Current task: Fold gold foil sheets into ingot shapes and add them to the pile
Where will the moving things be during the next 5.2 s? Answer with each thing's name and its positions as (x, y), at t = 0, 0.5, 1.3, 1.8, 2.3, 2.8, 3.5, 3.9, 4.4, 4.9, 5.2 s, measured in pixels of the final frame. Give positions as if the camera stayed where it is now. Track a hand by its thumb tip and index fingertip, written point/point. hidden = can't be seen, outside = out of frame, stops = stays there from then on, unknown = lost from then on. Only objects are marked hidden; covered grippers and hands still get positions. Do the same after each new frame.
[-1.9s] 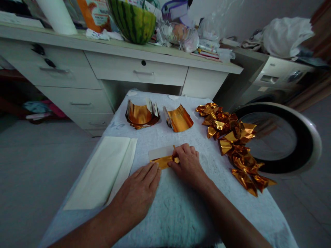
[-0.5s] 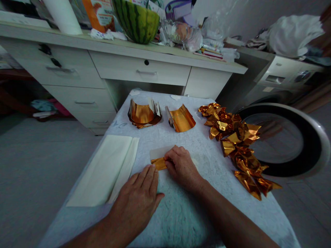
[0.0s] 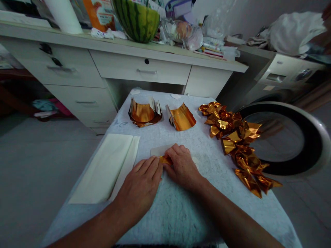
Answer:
gold foil sheet with white backing: (162, 157) (165, 155) (167, 154) (171, 154) (168, 159) (169, 156) stops
left hand: (155, 175)/(161, 165) (156, 169)/(161, 170) (157, 164)/(163, 164) (157, 155)/(165, 153) (162, 164)/(166, 158) (168, 165)/(170, 168) (168, 160)/(169, 167) (167, 162)/(168, 166) (167, 162)/(167, 166) stops
right hand: (163, 164)/(166, 160) (178, 159)/(172, 151) (179, 162)/(175, 160) (183, 156)/(180, 157) (175, 167)/(173, 168) (174, 167)/(174, 166) (177, 162)/(176, 164) stops

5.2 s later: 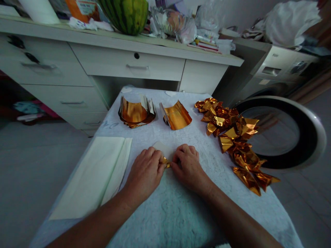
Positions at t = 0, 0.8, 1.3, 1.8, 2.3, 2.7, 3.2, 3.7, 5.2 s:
gold foil sheet with white backing: (165, 158) (166, 155) (167, 156) (168, 156) (163, 157) (163, 156) (162, 148) (165, 149) (168, 159)
left hand: (161, 163)/(163, 165) (162, 164)/(170, 162) (161, 164)/(170, 162) (160, 166)/(170, 163) (153, 155)/(157, 146) (153, 155)/(156, 140) (156, 150)/(154, 140) (162, 155)/(160, 148) (165, 175)/(170, 176)
right hand: (172, 163)/(174, 165) (169, 163)/(172, 157) (177, 163)/(171, 146) (180, 162)/(177, 145) (172, 163)/(175, 146) (173, 164)/(172, 149) (179, 151)/(185, 136) (175, 152)/(178, 156) (176, 159)/(168, 164)

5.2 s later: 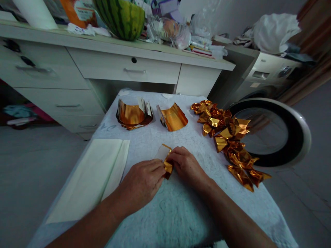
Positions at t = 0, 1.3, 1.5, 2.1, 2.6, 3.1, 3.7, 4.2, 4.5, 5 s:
left hand: (163, 176)/(168, 176) (159, 172)/(160, 177) (158, 176)/(159, 177) (158, 170)/(159, 177) (155, 171)/(157, 176) (155, 172)/(157, 173) (155, 171)/(165, 166) stops
right hand: (173, 160)/(166, 165) (167, 170)/(167, 172) (167, 171)/(166, 174) (168, 168)/(168, 172) (166, 167)/(168, 170) (168, 168)/(169, 169) (167, 167)/(167, 164) (169, 167)/(164, 156) (174, 168)/(164, 155) (177, 166)/(162, 154)

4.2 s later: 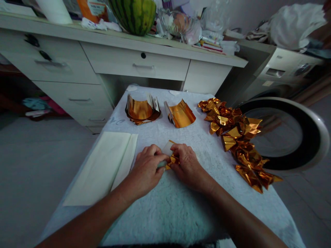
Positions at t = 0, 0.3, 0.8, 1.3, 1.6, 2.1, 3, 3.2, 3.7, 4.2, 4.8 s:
gold foil sheet with white backing: (169, 154) (170, 156) (170, 155) (172, 155) (172, 154) (172, 155) (170, 149) (168, 150) (170, 146) (168, 145) (167, 149)
left hand: (161, 167)/(170, 162) (161, 167)/(170, 162) (161, 167)/(171, 162) (162, 168)/(171, 162) (166, 169)/(171, 163) (168, 164)/(170, 163) (161, 146)/(152, 130) (157, 142)/(153, 130) (163, 148)/(164, 145) (165, 151)/(163, 142) (162, 149)/(166, 140)
right hand: (175, 163)/(171, 151) (180, 164)/(170, 150) (183, 162)/(169, 150) (185, 162)/(179, 152) (184, 148)/(181, 145) (178, 153)/(176, 148) (177, 157)/(178, 153) (174, 158)/(175, 156) (174, 156)/(179, 154) (176, 157)/(179, 140) (183, 164)/(172, 157)

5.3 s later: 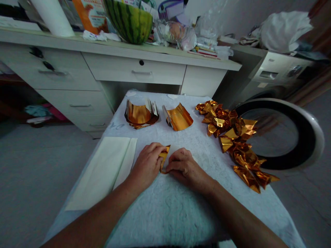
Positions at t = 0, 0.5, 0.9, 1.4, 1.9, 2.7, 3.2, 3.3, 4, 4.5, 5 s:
left hand: (160, 157)/(168, 151) (160, 162)/(170, 153) (160, 162)/(167, 156) (158, 166)/(162, 168) (162, 168)/(163, 168) (162, 168)/(162, 167) (162, 168)/(162, 168) (161, 168)/(162, 167) (161, 169)/(162, 167) (161, 169)/(164, 168) (158, 166)/(162, 165)
right hand: (168, 173)/(164, 175) (168, 168)/(166, 168) (167, 164)/(167, 166) (167, 166)/(168, 166) (168, 165)/(169, 166) (168, 163)/(168, 165) (168, 163)/(168, 165) (168, 164)/(168, 165) (172, 164)/(170, 155) (177, 155)/(168, 143) (174, 152)/(171, 154)

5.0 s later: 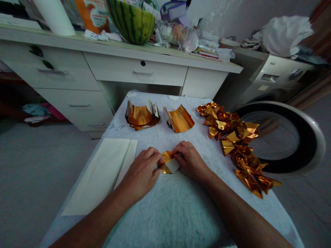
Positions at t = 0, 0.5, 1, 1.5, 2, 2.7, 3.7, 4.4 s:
left hand: (158, 168)/(163, 168) (156, 161)/(163, 162) (155, 162)/(162, 163) (158, 162)/(162, 160) (158, 158)/(164, 158) (159, 168)/(166, 170) (167, 170)/(167, 173) (164, 168)/(166, 172)
right hand: (175, 155)/(171, 157) (177, 157)/(173, 160) (177, 160)/(172, 162) (177, 163)/(172, 165) (177, 165)/(172, 165) (183, 172)/(172, 167) (177, 172)/(174, 168) (174, 165)/(174, 167)

